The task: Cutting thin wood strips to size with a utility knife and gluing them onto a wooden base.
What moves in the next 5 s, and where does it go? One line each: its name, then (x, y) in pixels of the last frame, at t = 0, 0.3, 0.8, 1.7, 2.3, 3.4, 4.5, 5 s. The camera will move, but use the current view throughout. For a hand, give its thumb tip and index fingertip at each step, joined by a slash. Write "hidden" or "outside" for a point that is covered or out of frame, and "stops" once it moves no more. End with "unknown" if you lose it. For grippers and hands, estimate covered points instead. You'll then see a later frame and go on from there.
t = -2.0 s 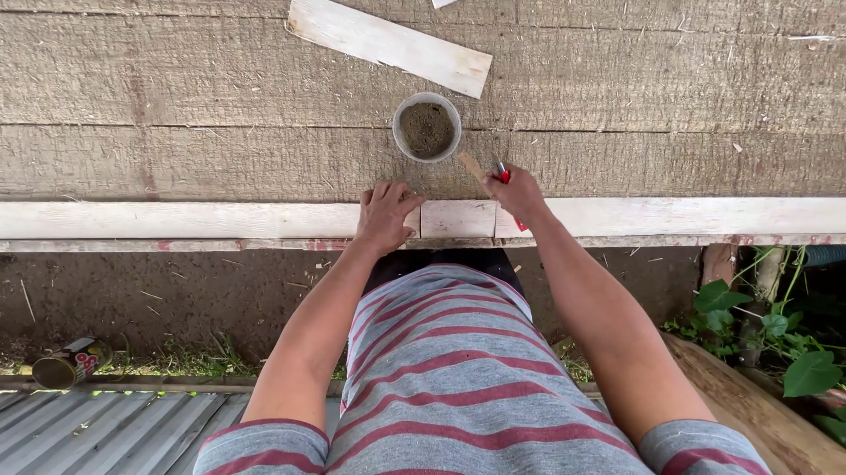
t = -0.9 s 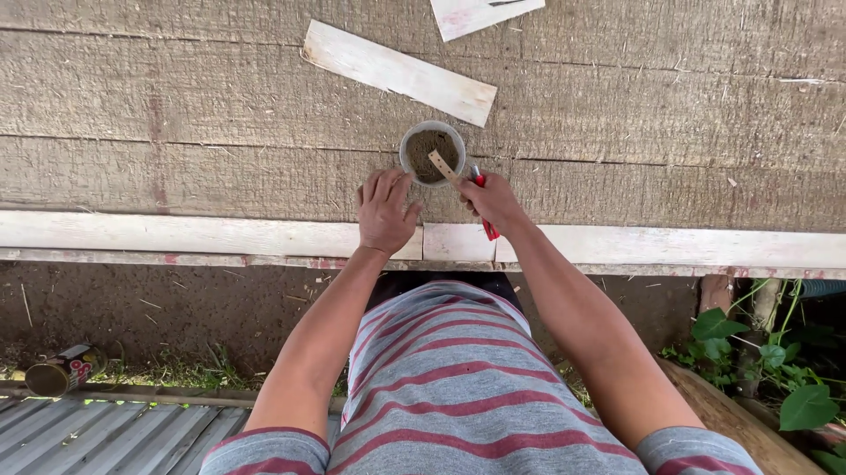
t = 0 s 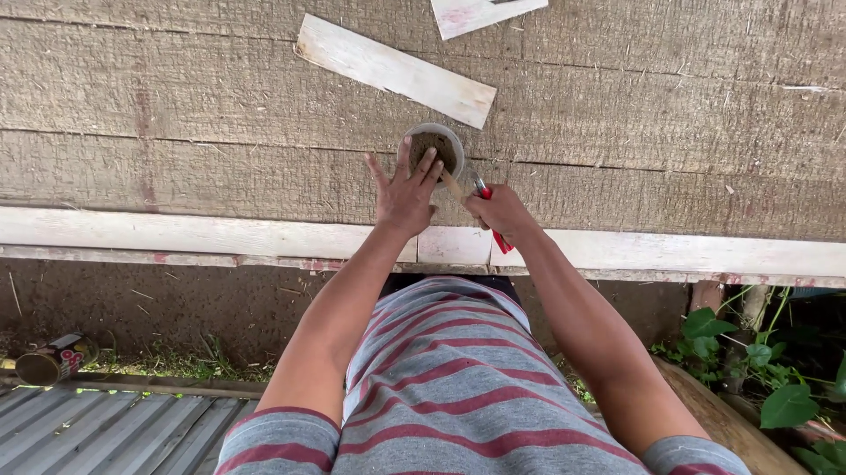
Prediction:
red utility knife: (490, 207) (468, 236) (448, 239) (445, 241) (447, 245) (447, 256) (512, 244) (516, 222)
brown perforated paper tape: (451, 182) (437, 241) (424, 247) (426, 253) (422, 252) (429, 255) (492, 253) (485, 225)
left hand: (433, 206)/(440, 162) (393, 210)/(406, 174) (409, 270)/(416, 245) (422, 288)/(419, 249) (404, 270)/(401, 253) (419, 252)/(397, 225) (453, 260)/(462, 235) (461, 264)/(470, 243)
right hand: (470, 207)/(473, 211) (456, 249)/(460, 252) (436, 250)/(443, 249) (442, 254)/(452, 252) (444, 258)/(451, 255) (443, 262)/(444, 255) (497, 255)/(499, 251) (494, 234)/(499, 225)

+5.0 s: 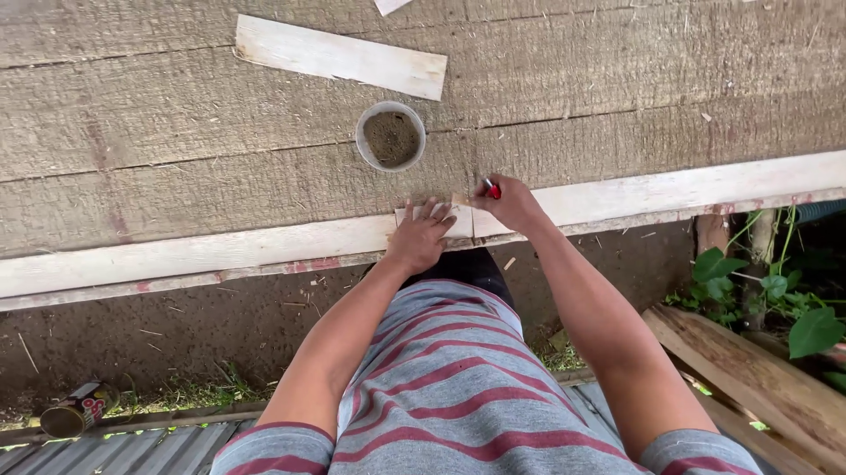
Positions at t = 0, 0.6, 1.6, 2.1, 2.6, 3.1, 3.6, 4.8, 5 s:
red utility knife: (493, 190) (424, 115) (429, 119) (476, 110) (501, 194) (498, 210) (494, 211) (510, 224) (495, 238)
brown perforated paper tape: (463, 199) (401, 132) (430, 127) (445, 125) (477, 212) (474, 226) (474, 228) (492, 223) (494, 222)
left hand: (448, 243)/(454, 222) (390, 146)/(365, 122) (402, 132)/(371, 94) (400, 122)/(378, 91) (451, 214)/(452, 209) (452, 246)/(464, 224) (459, 255)/(470, 229) (462, 266)/(477, 228) (462, 267)/(477, 228)
right hand: (473, 206)/(477, 196) (411, 136)/(422, 121) (414, 128)/(409, 115) (456, 135)/(464, 129) (487, 208)/(494, 205) (486, 223)/(493, 219) (488, 222)/(494, 216) (509, 235)/(509, 237) (493, 247)/(502, 252)

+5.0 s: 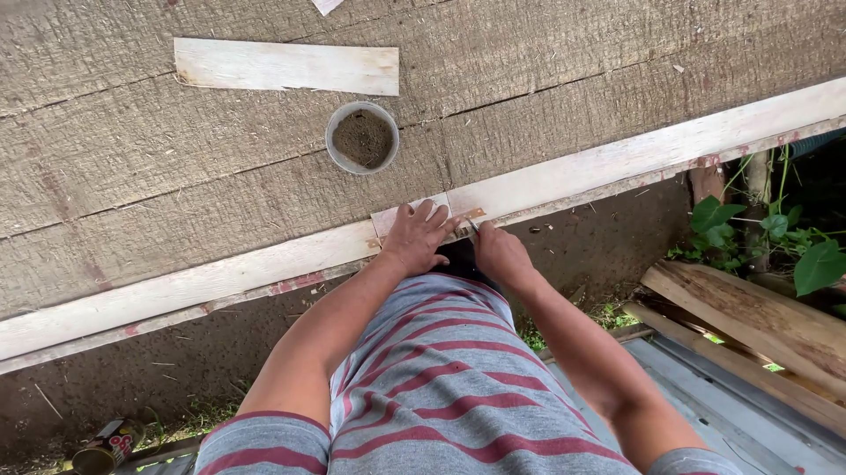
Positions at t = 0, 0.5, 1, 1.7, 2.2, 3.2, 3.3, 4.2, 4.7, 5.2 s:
red utility knife: (476, 230) (469, 224) (473, 229) (490, 208) (472, 192) (490, 198) (470, 188) (433, 176) (442, 195) (418, 187)
brown perforated paper tape: (472, 214) (474, 215) (473, 215) hidden hidden hidden hidden (380, 136) stops
left hand: (446, 264)/(456, 223) (448, 268)/(457, 220) (450, 267)/(455, 223) (446, 267)/(455, 224) (438, 227)/(430, 221) (414, 198)/(414, 194) (401, 191)/(401, 187) (389, 252)/(381, 226) (412, 240)/(380, 229) (414, 227)/(371, 226)
right hand: (475, 239)/(486, 242) (471, 233)/(479, 235) (479, 239)/(484, 245) (482, 212)/(492, 216) (453, 223)/(473, 203) (469, 176)/(470, 179) (445, 166)/(449, 169) (425, 183)/(433, 176) (437, 211)/(428, 195) (421, 204)/(406, 182)

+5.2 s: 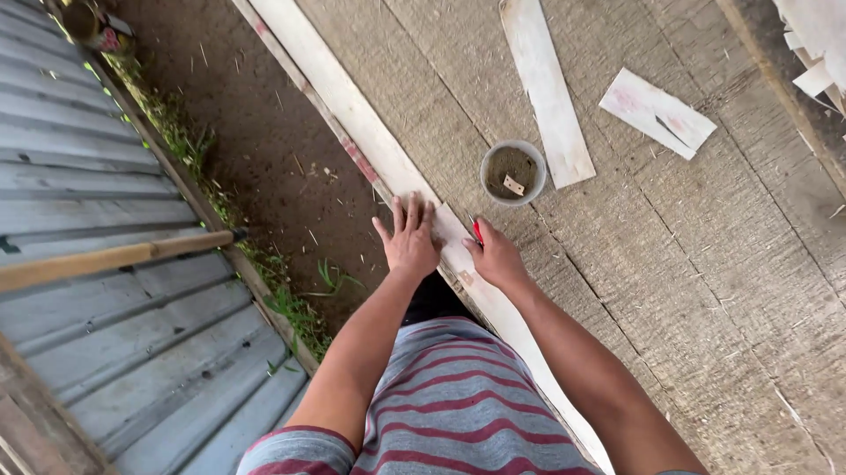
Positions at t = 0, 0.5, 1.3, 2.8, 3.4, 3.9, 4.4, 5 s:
red utility knife: (477, 232) (455, 219) (452, 216) (484, 258) (495, 271) (567, 225) (598, 164) (648, 126)
left hand: (443, 243)/(428, 204) (452, 242)/(430, 203) (447, 245)/(432, 201) (453, 245)/(434, 202) (450, 244)/(433, 203) (454, 235)/(433, 200) (436, 212)/(422, 191) (431, 208)/(421, 188)
right hand: (464, 241)/(477, 220) (450, 236)/(461, 226) (448, 235)/(461, 226) (481, 278)/(493, 271) (493, 288)/(504, 280) (542, 223)/(570, 224) (564, 178)/(593, 166) (619, 138)/(652, 120)

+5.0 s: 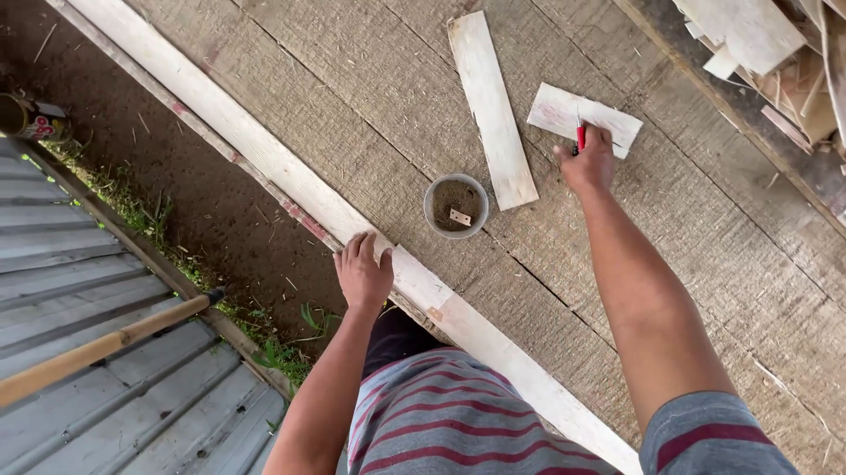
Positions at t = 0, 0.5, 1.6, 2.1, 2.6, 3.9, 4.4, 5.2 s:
red utility knife: (580, 136) (543, 161) (512, 332) (517, 340) (520, 346) (516, 345) (516, 343) (444, 283)
long pale wood strip: (492, 111) (500, 137) (422, 309) (436, 324) (445, 313) (446, 311) (449, 312) (430, 304)
left hand: (389, 252)/(375, 235) (381, 254)/(376, 239) (339, 273)/(329, 251) (388, 281)/(373, 242) (399, 268)/(385, 237) (402, 271)/(379, 241) (417, 288)/(382, 244) (421, 289)/(383, 242)
right hand: (557, 151)/(583, 128) (527, 168)/(533, 174) (492, 346)/(501, 334) (492, 349)/(502, 338) (496, 350)/(509, 339) (501, 344)/(513, 335) (500, 344)/(514, 335) (438, 301)/(449, 288)

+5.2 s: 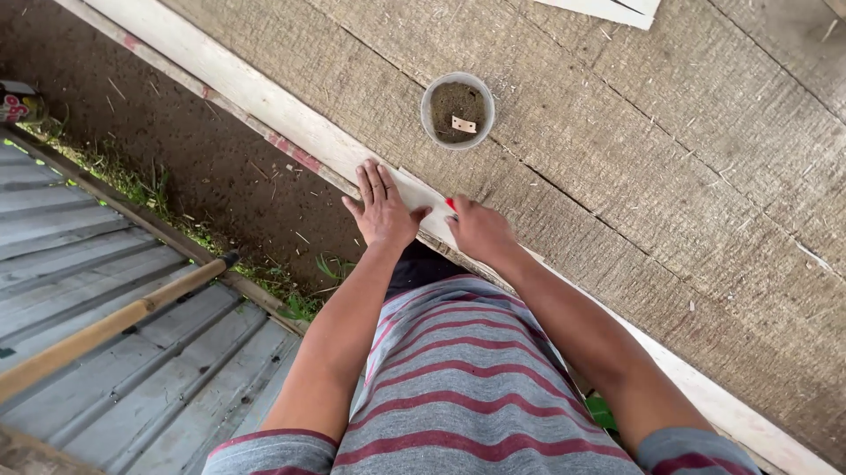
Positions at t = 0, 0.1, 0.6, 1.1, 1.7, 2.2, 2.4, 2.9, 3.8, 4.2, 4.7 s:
red utility knife: (451, 203) (428, 189) (408, 178) (419, 184) (448, 203) (468, 215) (474, 220) (502, 230) (413, 180) (451, 206) (488, 229)
long pale wood strip: (436, 218) (427, 215) (422, 220) (429, 221) (439, 220) (446, 220) (446, 220) (451, 219) (429, 223) (442, 222) (453, 226)
right hand: (447, 223)/(457, 209) (431, 209)/(440, 195) (422, 194)/(424, 190) (433, 198)/(435, 196) (461, 214)/(463, 216) (481, 231)/(483, 228) (487, 235)/(488, 233) (506, 249)/(516, 239) (424, 199)/(429, 195) (467, 219)/(470, 217) (502, 242)/(504, 239)

